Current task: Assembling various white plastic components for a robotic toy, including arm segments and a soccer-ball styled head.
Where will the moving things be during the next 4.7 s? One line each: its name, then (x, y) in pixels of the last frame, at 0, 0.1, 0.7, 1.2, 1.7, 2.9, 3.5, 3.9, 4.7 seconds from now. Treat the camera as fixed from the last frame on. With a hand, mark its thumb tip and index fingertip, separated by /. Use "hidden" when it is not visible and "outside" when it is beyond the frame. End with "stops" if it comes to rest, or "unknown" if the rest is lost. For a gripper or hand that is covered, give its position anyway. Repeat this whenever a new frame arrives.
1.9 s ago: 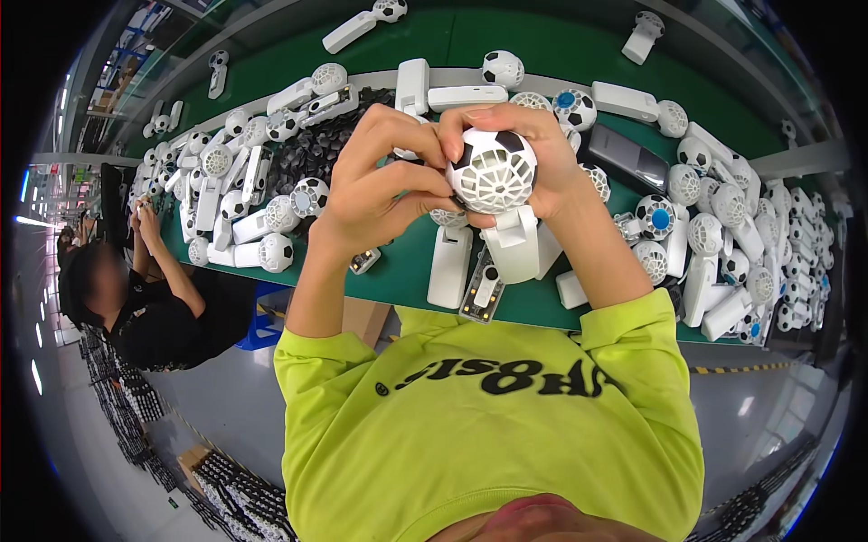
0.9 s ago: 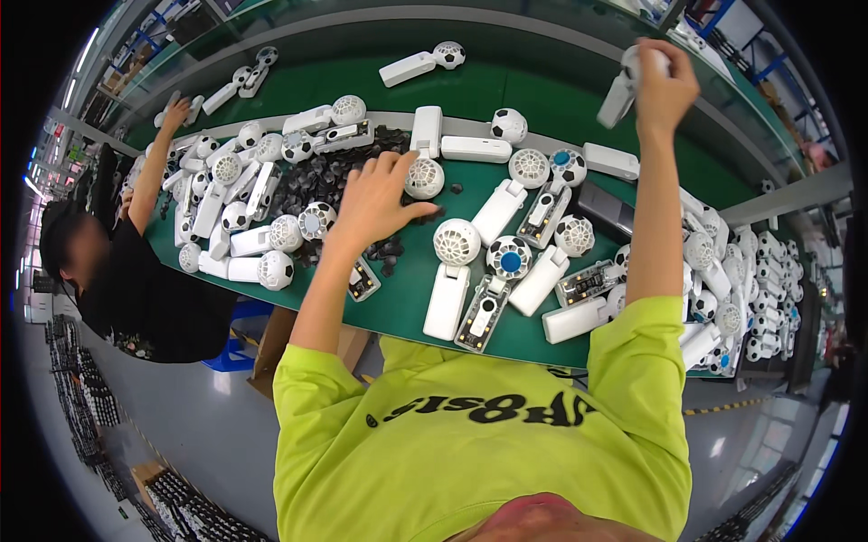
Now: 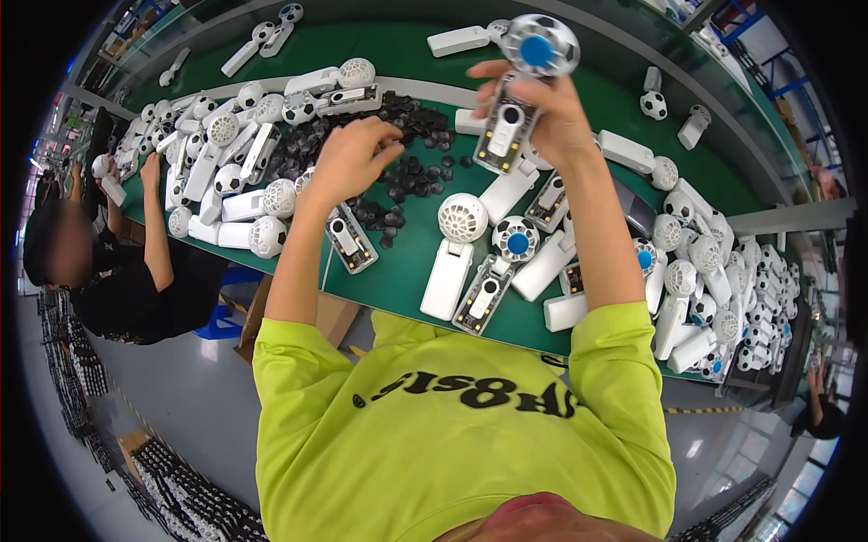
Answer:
white soccer-ball head toy with handle: (523, 92) (538, 97) (584, 124) (542, 54) (634, 103) (650, 147) (578, 100) (539, 117) (525, 173)
left hand: (400, 150)/(395, 139) (401, 164)/(398, 151) (419, 131)/(416, 127) (520, 96)/(506, 89) (536, 121)/(533, 119) (580, 170)/(583, 111) (474, 131)/(481, 109) (437, 141)/(439, 129) (489, 103)/(497, 86)
right hand: (502, 101)/(491, 50) (526, 89)/(521, 36) (567, 135)/(581, 85) (550, 81)/(521, 81) (590, 88)/(582, 88) (625, 144)/(598, 110) (533, 118)/(544, 102) (569, 106)/(560, 85) (574, 121)/(524, 99)

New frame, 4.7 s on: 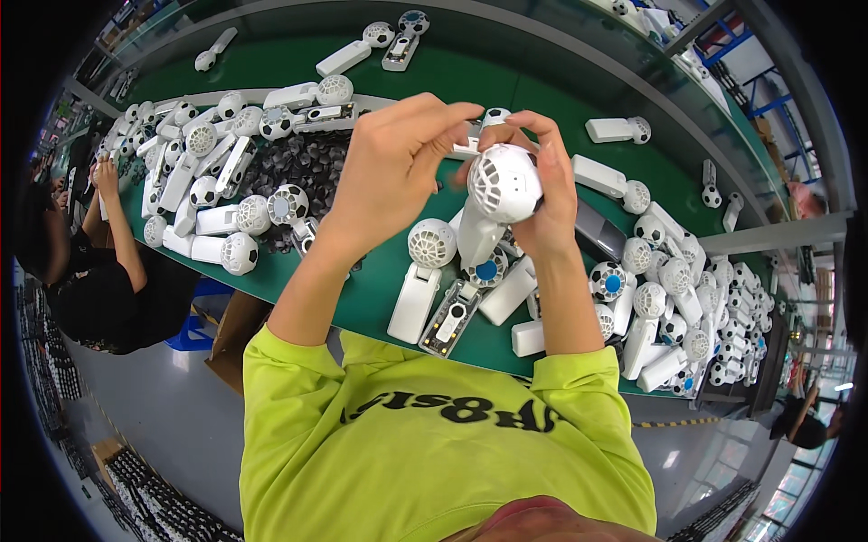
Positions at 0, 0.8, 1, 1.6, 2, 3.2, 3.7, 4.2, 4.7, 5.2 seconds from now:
white soccer-ball head toy with handle: (495, 201) (499, 214) (494, 213) (489, 218) (494, 216) (592, 150) (569, 166) (551, 182) (540, 190) (522, 190)
left hand: (464, 129)/(472, 112) (473, 197)/(483, 178) (475, 198)/(479, 178) (459, 198)/(468, 173) (487, 230)/(475, 185) (391, 184)/(391, 173) (538, 180)/(529, 174) (547, 193)/(526, 183) (541, 197)/(524, 172) (524, 191)/(516, 164)
right hand: (547, 149)/(499, 125) (526, 199)/(488, 163) (522, 195)/(488, 158) (499, 209)/(482, 168) (501, 207)/(486, 170) (600, 142)/(631, 124) (629, 140)/(608, 127) (582, 189)/(561, 155) (553, 194)/(547, 162) (543, 193)/(532, 164)

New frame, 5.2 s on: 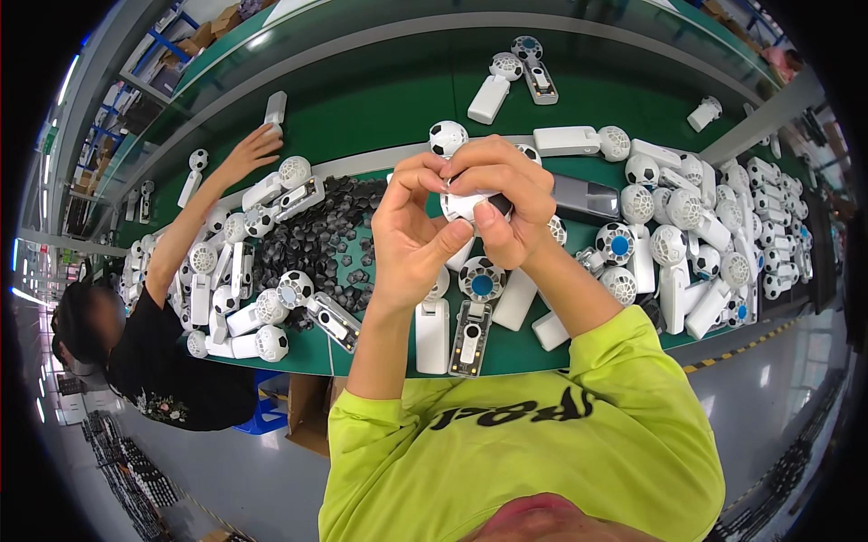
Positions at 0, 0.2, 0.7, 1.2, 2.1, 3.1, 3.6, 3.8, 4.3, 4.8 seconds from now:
white soccer-ball head toy with handle: (471, 206) (471, 207) (466, 199) (432, 190) (455, 206) (456, 217) (565, 58) (575, 59) stops
white soccer-ball head toy with handle: (536, 70) (536, 70) (536, 70) (536, 70) (536, 70) (536, 70) (536, 70) (536, 70) (668, 27) hidden
left hand: (461, 213)/(447, 188) (462, 213)/(445, 192) (467, 205)/(450, 194) (351, 203)/(348, 199) (458, 236)/(435, 236) (492, 219)/(458, 174) (361, 176)/(341, 150) (307, 195)/(291, 180) (347, 234)/(340, 222) (361, 216)/(353, 218)
right hand: (477, 207)/(459, 182) (482, 200)/(461, 176) (478, 194)/(465, 171) (520, 109)/(527, 102) (465, 148)/(461, 151) (457, 164)/(453, 167) (544, 55)/(543, 42) (562, 64)/(557, 56) (654, 68)/(639, 65) outside

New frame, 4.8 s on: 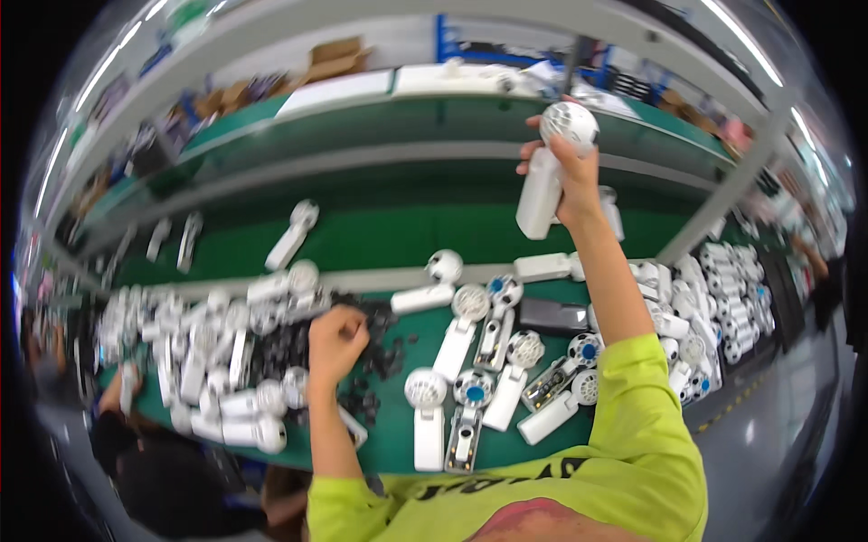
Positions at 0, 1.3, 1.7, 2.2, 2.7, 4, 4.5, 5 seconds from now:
white soccer-ball head toy with handle: (553, 165) (433, 347) (442, 344) (436, 354) (442, 349) (446, 354) (441, 368) (464, 328)
left hand: (365, 328)/(357, 329) (425, 367)/(404, 306) (441, 359)/(415, 308) (373, 324)/(360, 302) (352, 349)/(346, 345) (427, 374)/(423, 367) (421, 387)/(418, 379) (448, 352)/(442, 345)
right hand: (545, 133)/(546, 104) (434, 352)/(423, 291) (449, 345)/(431, 291) (413, 361)/(414, 308) (426, 351)/(411, 301) (454, 352)/(431, 332) (439, 371)/(421, 353) (454, 342)/(447, 303)

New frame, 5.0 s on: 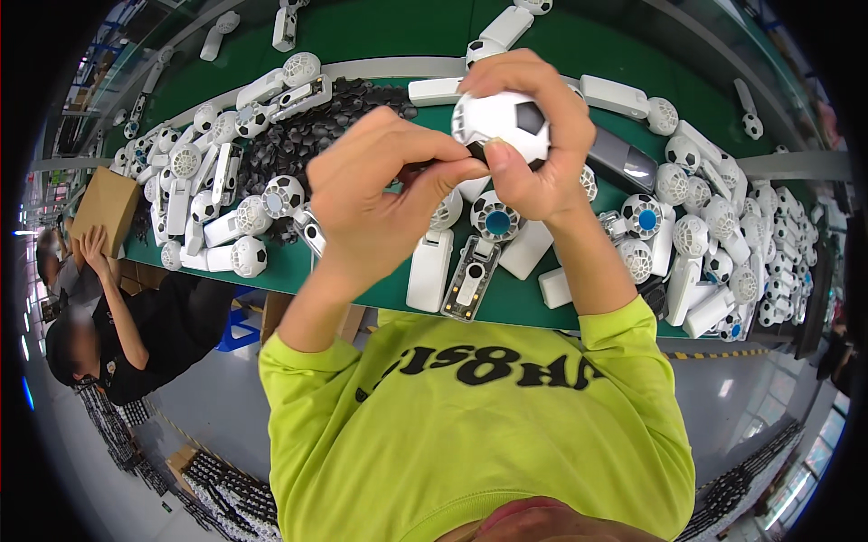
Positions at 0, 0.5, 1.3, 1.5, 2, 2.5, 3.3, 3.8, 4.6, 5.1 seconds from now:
white soccer-ball head toy with handle: (502, 133) (502, 140) (510, 135) (494, 148) (483, 173) (487, 185) (356, 99) (491, 43) (440, 75) (475, 62)
small black plastic patch: (477, 152) (484, 157) (504, 152) (486, 168) (503, 208) (497, 226) hidden hidden hidden hidden
small black plastic patch: hidden hidden hidden (422, 142) (429, 168) hidden hidden hidden hidden hidden
left hand: (470, 163)/(461, 150) (469, 155)/(456, 141) (403, 123)/(408, 115) (407, 139)/(412, 133) (416, 168)/(400, 159) (448, 189)/(440, 186) (436, 101)/(411, 50) (341, 162)/(333, 139) (346, 138)/(343, 133) (349, 125)/(347, 122)
right hand: (482, 148)/(482, 89) (476, 171)/(483, 99) (480, 158)/(502, 97) (463, 170)/(484, 109) (437, 199)/(488, 173) (436, 197)/(449, 185) (456, 171)/(471, 103) (496, 96)/(470, 67) (441, 107)/(423, 103) (470, 81)/(448, 81)

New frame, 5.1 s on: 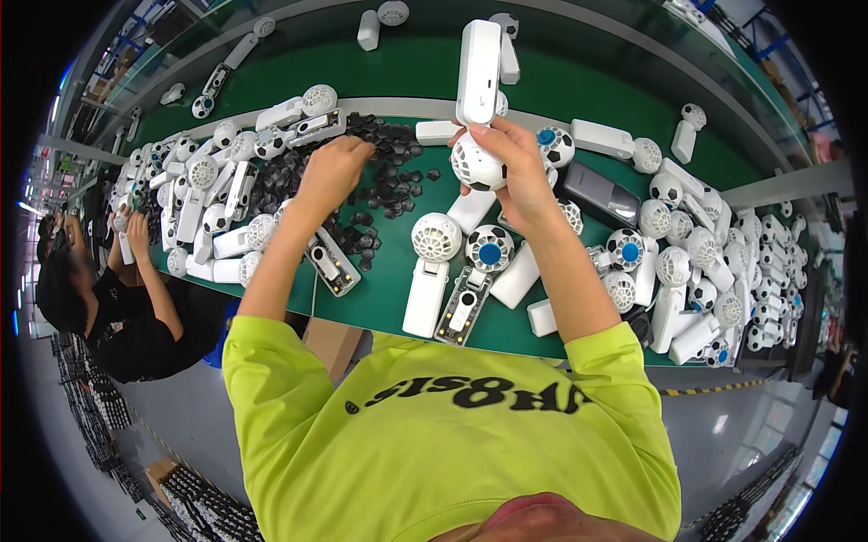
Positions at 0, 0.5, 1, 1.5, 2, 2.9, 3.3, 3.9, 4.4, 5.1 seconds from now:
white soccer-ball head toy with handle: (479, 108) (475, 107) (482, 115) (495, 71) (636, 73) (647, 93) (661, 120) stops
white soccer-ball head toy with handle: (507, 49) (507, 49) (507, 49) (507, 49) (507, 49) (551, 43) (487, 13) (553, 201) (444, 201) (466, 188)
left hand: (362, 157)/(360, 154) (467, 182)/(454, 174) (465, 191)/(448, 181) (470, 138)/(456, 124) (388, 149)/(386, 143) (405, 139)/(397, 137) (435, 129)/(430, 131) (468, 145)/(475, 161) (419, 134)/(443, 117) (364, 163)/(373, 150)
right hand: (473, 125)/(454, 123) (467, 135)/(453, 128) (472, 149)/(461, 130) (502, 76)/(503, 70) (645, 76)/(655, 61) (618, 77)/(629, 73) (571, 45)/(564, 48) (486, 231)/(537, 112) (490, 216)/(473, 95) (487, 140)/(497, 102)

